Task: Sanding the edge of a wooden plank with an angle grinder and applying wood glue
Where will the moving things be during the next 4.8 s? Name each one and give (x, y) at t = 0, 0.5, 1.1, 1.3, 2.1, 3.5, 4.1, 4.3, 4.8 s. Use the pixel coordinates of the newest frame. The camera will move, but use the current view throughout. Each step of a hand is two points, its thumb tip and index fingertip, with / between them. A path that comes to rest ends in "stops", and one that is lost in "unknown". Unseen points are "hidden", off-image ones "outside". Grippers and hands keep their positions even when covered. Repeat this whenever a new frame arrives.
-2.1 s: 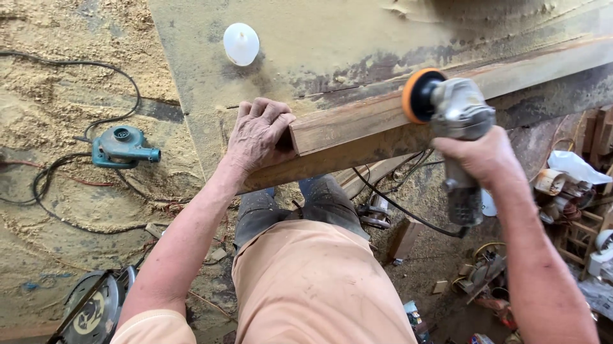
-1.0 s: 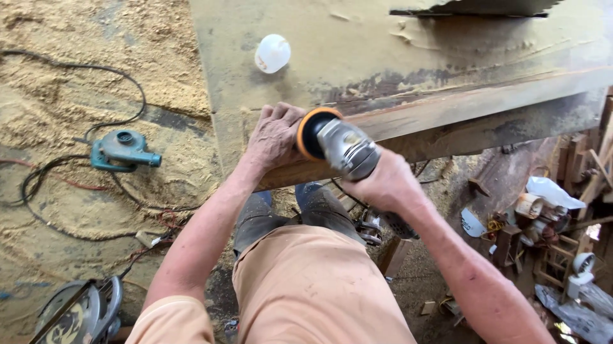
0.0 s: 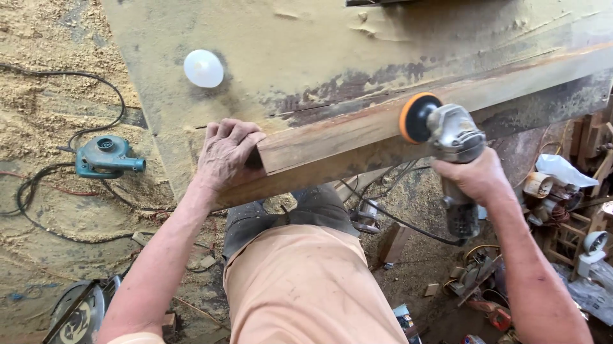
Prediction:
angle grinder with orange sanding disc: (454, 155) (528, 127) (393, 157) (345, 158) (439, 151) (458, 135) (403, 152) (376, 156) (305, 188)
long wooden plank: (460, 96) (458, 102) (440, 106) (437, 104) (470, 96) (486, 94) (448, 106) (432, 104) (424, 111)
right hand: (432, 168)/(441, 158) (506, 132)/(514, 126) (370, 183)/(384, 169) (323, 184)/(339, 164) (413, 170)/(426, 161) (442, 154)/(444, 148) (383, 171)/(394, 161) (362, 178)/(374, 162) (293, 214)/(321, 188)

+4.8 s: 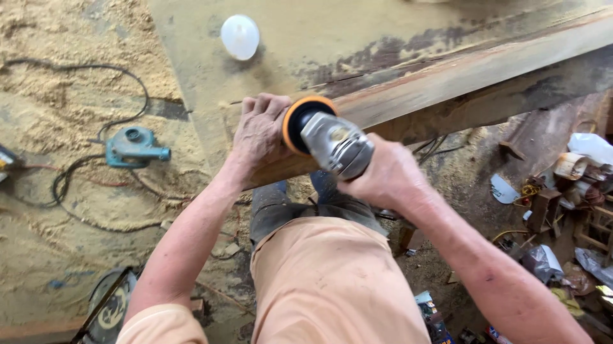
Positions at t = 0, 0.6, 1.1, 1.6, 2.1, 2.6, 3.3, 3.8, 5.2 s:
angle grinder with orange sanding disc: (345, 158) (511, 105) outside outside outside (545, 126) (574, 140) (569, 183) (595, 155)
long wooden plank: (465, 75) (508, 51) (528, 58) (528, 58) (528, 58) (528, 58) (528, 84) (451, 109) (500, 68)
left hand: (294, 141)/(292, 114) (294, 141)/(296, 108) (473, 187)/(452, 159) (611, 218)/outside (549, 158)/(583, 115) (522, 146)/(553, 117) (456, 135)/(421, 142) (369, 171)/(368, 198) (376, 122)/(381, 101)
right hand: (334, 184)/(360, 158) (488, 123)/(498, 116) outside/(608, 89) outside outside (546, 115)/(547, 119) (552, 136)/(550, 138) (554, 175)/(552, 174) (578, 150)/(582, 145)

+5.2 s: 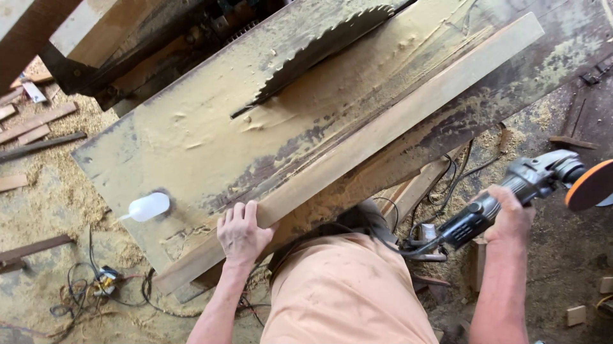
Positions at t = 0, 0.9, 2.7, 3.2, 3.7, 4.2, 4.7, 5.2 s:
angle grinder with orange sanding disc: (517, 189) (547, 81) hidden hidden hidden hidden hidden hidden
long wooden plank: (369, 139) (371, 138) (325, 179) (304, 190) (298, 195) (292, 187) stops
left hand: (268, 220)/(253, 209) (270, 170)/(235, 154) (260, 190)/(267, 192) (201, 287)/(186, 278) (214, 285)/(173, 292) (223, 256)/(179, 259) (207, 265)/(163, 259) (254, 242)/(204, 226)
right hand: (490, 190)/(506, 179) (533, 46)/(537, 48) (358, 147)/(354, 130) (300, 167)/(302, 154) (289, 176)/(292, 158) (302, 195)/(286, 176) stops

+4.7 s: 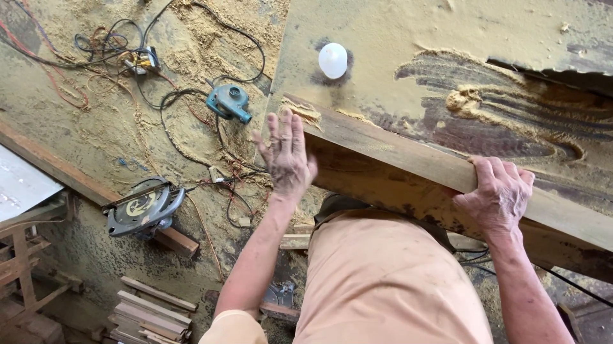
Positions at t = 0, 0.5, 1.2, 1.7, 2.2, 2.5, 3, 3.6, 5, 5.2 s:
white plastic glue bottle: (332, 60) (332, 60) (332, 60) (332, 60) (332, 60) (332, 60) (332, 60) (332, 60) (338, 182) (333, 180)
left hand: (310, 157)/(299, 119) (382, 184)/(365, 129) (365, 178)/(360, 133) (317, 157)/(295, 103) (319, 146)/(301, 87) (357, 177)/(345, 116) (401, 206)/(407, 161) (327, 83)/(332, 36) (346, 188)/(339, 168) (341, 186)/(334, 167)
right hand: (464, 189)/(472, 162) (464, 190)/(473, 162) (463, 189)/(473, 161) (462, 189)/(474, 164) (456, 186)/(473, 163) (463, 188)/(474, 162) (446, 193)/(473, 154) (374, 172)/(407, 118) (495, 168)/(515, 155) (495, 168)/(514, 155)

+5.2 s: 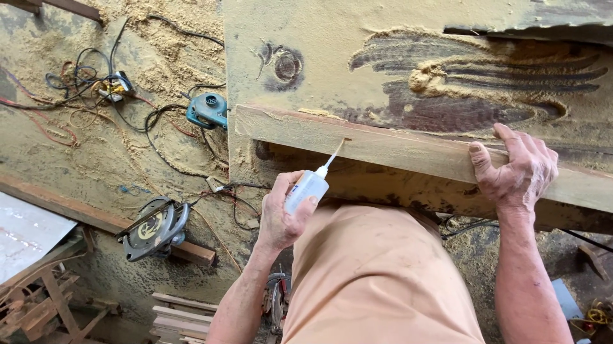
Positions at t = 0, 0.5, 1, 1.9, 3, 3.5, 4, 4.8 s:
long wooden plank: (445, 160) (441, 159) (436, 157) (427, 157) stops
white plastic glue bottle: (306, 190) (286, 188) (301, 194) (254, 198) (227, 198) (218, 197) (207, 195) (262, 198)
left hand: (312, 198)/(305, 177) (289, 195)/(282, 174) (302, 201)/(297, 179) (258, 206)/(248, 187) (230, 204)/(221, 187) (221, 202)/(211, 186) (211, 202)/(202, 186) (265, 205)/(257, 186)

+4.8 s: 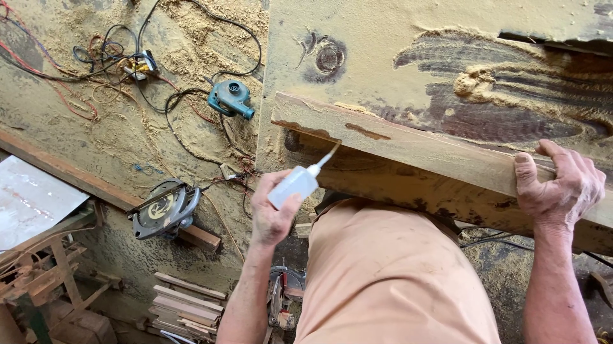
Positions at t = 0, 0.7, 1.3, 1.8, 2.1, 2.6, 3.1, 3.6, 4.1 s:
long wooden plank: (465, 164) (469, 162) (468, 162) (469, 163) (470, 162) (469, 163) (518, 180) (498, 168) (498, 168)
white plastic glue bottle: (293, 187) (281, 173) (260, 162) (241, 156) (245, 156) (292, 171) (296, 172) (380, 189) (476, 230)
left hand: (297, 195)/(289, 175) (286, 184)/(275, 165) (265, 172)/(253, 158) (245, 162)/(234, 151) (249, 164)/(239, 151) (298, 180)/(288, 162) (290, 189)/(289, 163) (386, 221)/(384, 163) (486, 259)/(473, 209)
right hand: (520, 155)/(536, 147) (521, 154)/(539, 143) (521, 154)/(539, 144) (521, 155)/(539, 144) (520, 154)/(539, 143) (522, 154)/(538, 147) (515, 160)/(559, 128) (536, 213)/(609, 185) outside

